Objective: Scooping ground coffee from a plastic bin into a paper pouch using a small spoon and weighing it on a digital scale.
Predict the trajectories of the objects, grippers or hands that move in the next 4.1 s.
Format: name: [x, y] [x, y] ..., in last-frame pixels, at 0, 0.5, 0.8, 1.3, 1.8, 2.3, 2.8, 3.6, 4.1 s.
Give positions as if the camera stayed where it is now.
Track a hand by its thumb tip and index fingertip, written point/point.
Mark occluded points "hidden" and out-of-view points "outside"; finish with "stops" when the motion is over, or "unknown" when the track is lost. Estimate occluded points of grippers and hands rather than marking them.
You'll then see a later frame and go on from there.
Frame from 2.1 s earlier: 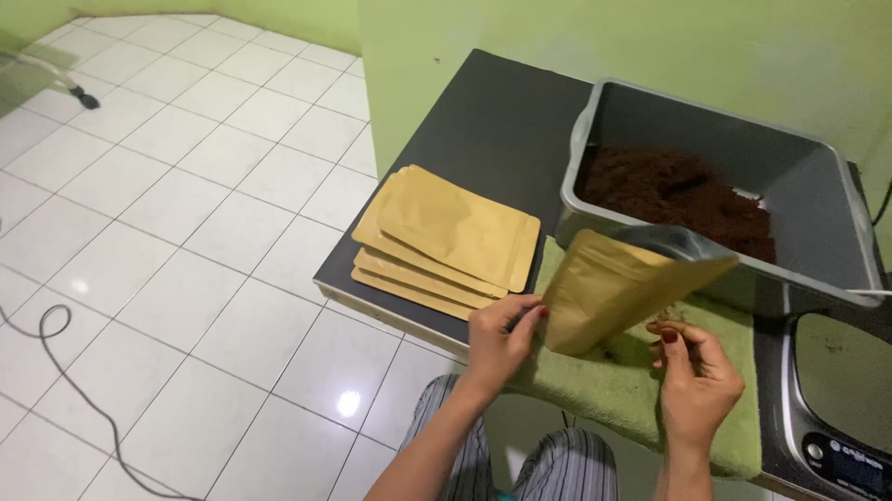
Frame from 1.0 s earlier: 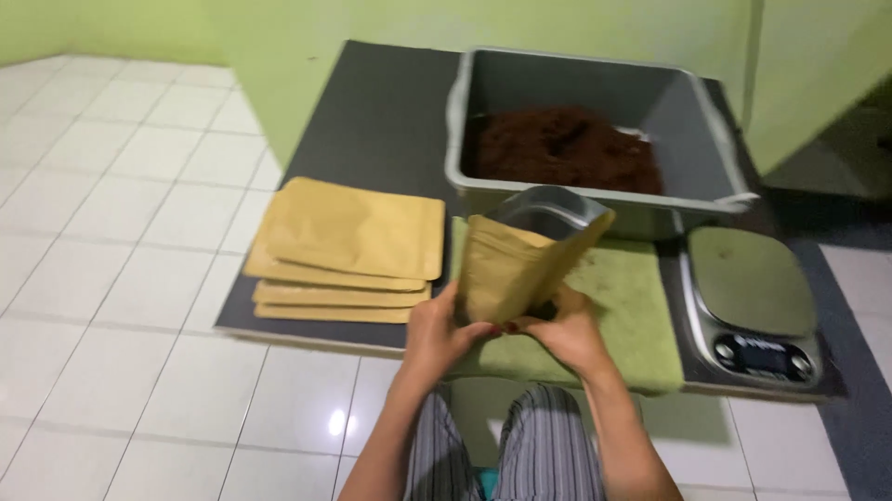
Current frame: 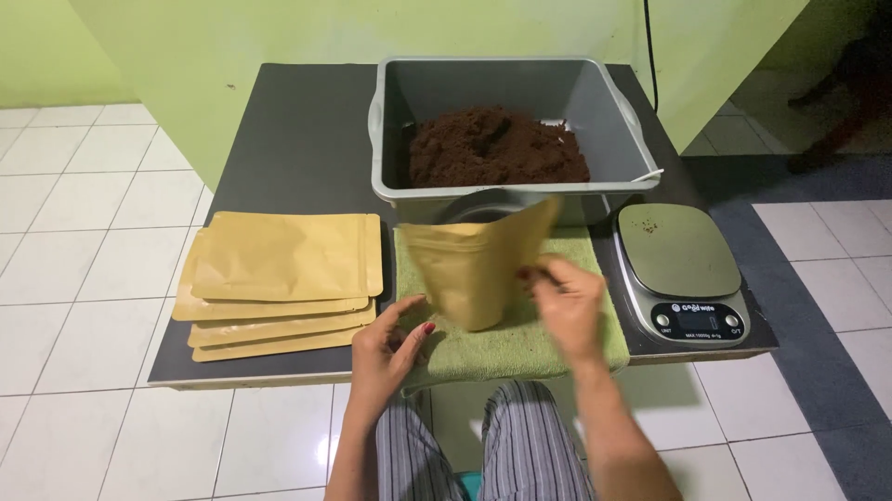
open brown paper pouch: [475, 262] [760, 191] [738, 181] stops
left hand: [429, 327]/[422, 301] [434, 328]/[427, 300] [435, 327]/[430, 299] [429, 325]/[424, 298] [431, 324]/[425, 299] [431, 325]/[426, 298] [433, 326]/[426, 299] [436, 319]/[428, 298] [418, 315]/[402, 297]
right hand: [527, 275]/[518, 266] [767, 208]/[774, 213] [750, 194]/[755, 203] [463, 299]/[458, 299] [444, 318]/[444, 317] [444, 320]/[444, 317] [443, 320]/[445, 317] [526, 451]/[521, 425] [515, 417]/[510, 403]

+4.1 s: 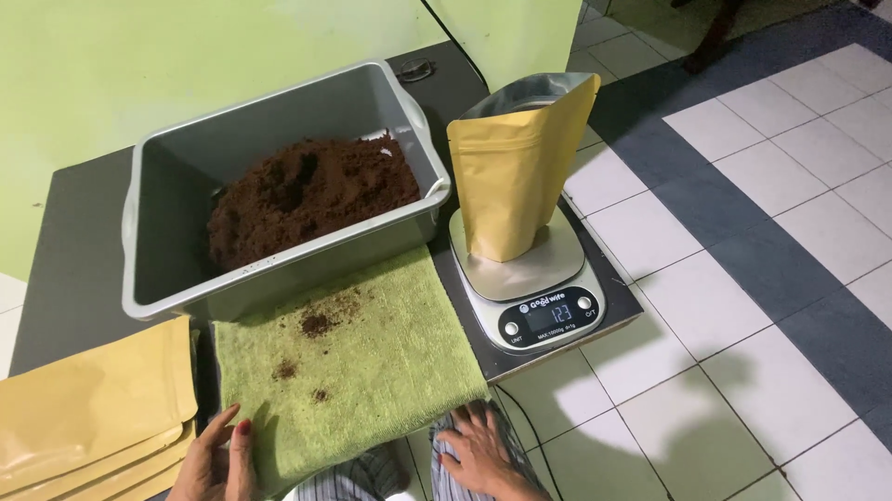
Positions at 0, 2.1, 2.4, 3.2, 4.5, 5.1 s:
small white plastic spoon: [436, 188] [436, 188] [383, 191] [199, 203] [277, 154] [286, 184]
left hand: [243, 427]/[229, 407] [208, 438]/[212, 429] [219, 431]/[217, 425] [213, 438]/[213, 433] [231, 428]/[233, 422] [226, 431]/[229, 425]

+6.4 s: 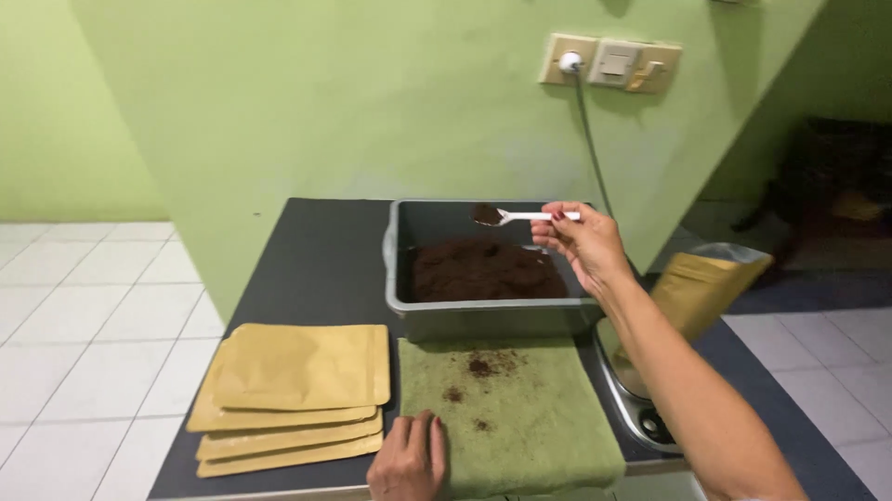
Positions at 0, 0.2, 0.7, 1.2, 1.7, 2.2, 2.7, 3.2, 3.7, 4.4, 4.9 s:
small white plastic spoon: [527, 216] [586, 198] [809, 241] [814, 256] [798, 256] [814, 253] [832, 242] [816, 246] [799, 243] [880, 278] [553, 380]
left hand: [435, 416]/[431, 412] [435, 417]/[435, 414] [437, 428]/[433, 423] [437, 426]/[436, 416] [438, 424]/[437, 416] [469, 423]/[470, 412] [670, 304]/[681, 274] [683, 273]/[713, 259] [691, 282]/[727, 266] [658, 322]/[680, 278] [495, 412]/[494, 405]
right hand: [553, 214]/[547, 211] [621, 203]/[614, 196] [862, 235]/[850, 231] [864, 252]/[851, 247] [848, 248]/[836, 247] [864, 248]/[853, 246] [884, 237]/[871, 233] [863, 238]/[852, 237] [842, 230]/[829, 227] outside [584, 395]/[582, 387]

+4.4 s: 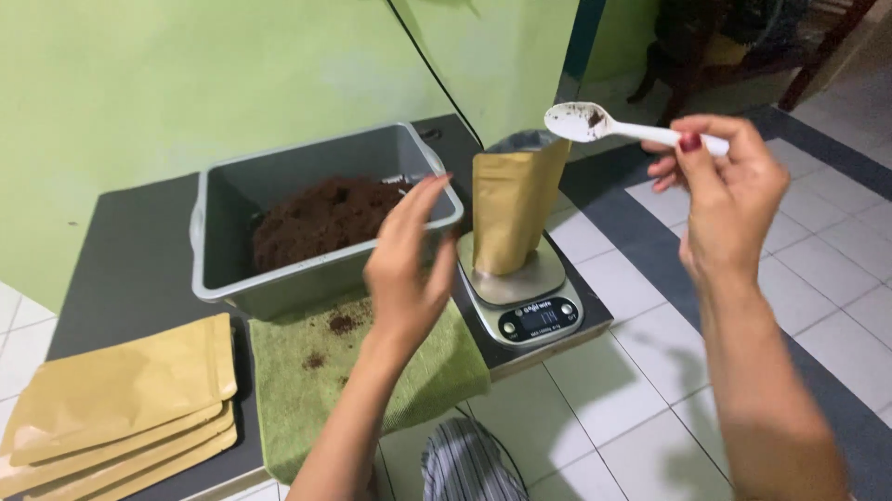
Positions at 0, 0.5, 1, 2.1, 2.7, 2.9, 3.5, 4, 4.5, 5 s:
small white plastic spoon: [634, 131] [391, 317] [387, 324] [389, 325] [381, 343] [377, 312] [316, 212] [317, 203] [329, 155] [552, 106]
left hand: [445, 235]/[443, 184] [341, 365]/[342, 358] [341, 373]/[342, 370] [346, 367]/[343, 367] [342, 381]/[345, 380] [339, 382]/[343, 382] [342, 372]/[349, 373] stops
right hand: [673, 137]/[671, 128] [425, 321]/[422, 314] [421, 326]/[415, 322] [421, 328]/[414, 323] [415, 337]/[409, 334] [412, 312]/[407, 305] [326, 197]/[324, 204] [336, 191]/[328, 195] [366, 145]/[358, 146] [606, 84]/[590, 83]

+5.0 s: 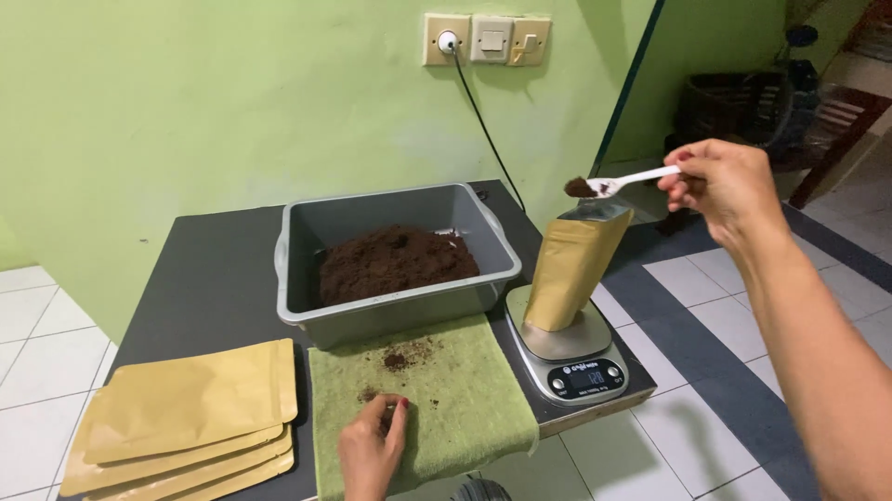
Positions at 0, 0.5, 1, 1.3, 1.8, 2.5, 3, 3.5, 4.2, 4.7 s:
small white plastic spoon: [627, 178] [649, 196] [627, 196] [625, 204] [518, 237] [438, 350] [435, 355] [441, 360] [355, 287] [361, 284]
left hand: [401, 404]/[403, 408] [402, 404]/[401, 406] [402, 405]/[401, 408] [403, 405]/[402, 408] [400, 411]/[401, 412] [403, 410]/[402, 407] [408, 405]/[405, 407] [397, 422]/[398, 421] stops
right hand: [678, 166]/[664, 163] [693, 182]/[682, 183] [662, 179]/[641, 179] [678, 195]/[650, 197] [562, 254]/[569, 239] [481, 357]/[476, 351] [481, 359]/[475, 355] [479, 368]/[473, 360] [380, 268]/[360, 279] [488, 224]/[482, 210]

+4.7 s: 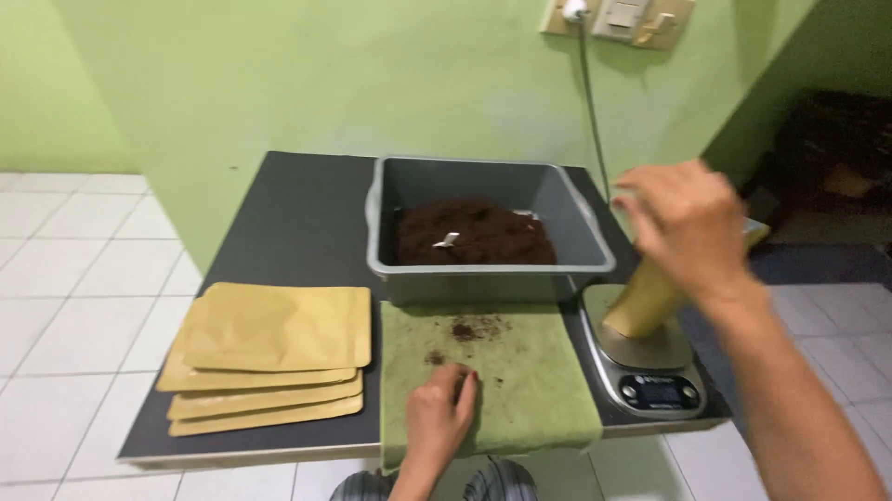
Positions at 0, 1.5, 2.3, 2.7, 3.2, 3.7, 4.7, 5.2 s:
open brown paper pouch: [658, 288] [487, 354] [475, 331] [476, 337] [478, 348] [476, 348] [472, 349] [465, 356]
left hand: [471, 377]/[470, 380] [458, 370]/[441, 339] [456, 381]/[452, 372] [453, 385]/[452, 374] [486, 410]/[465, 364] [487, 412]/[464, 378] [487, 413]/[458, 375] [485, 415]/[460, 384]
right hand: [616, 203]/[615, 187] [521, 321]/[512, 319] [519, 385]/[517, 387] [521, 381]/[518, 368] [508, 396]/[515, 354] [494, 409]/[505, 357] [489, 409]/[508, 361] [488, 407]/[505, 365]

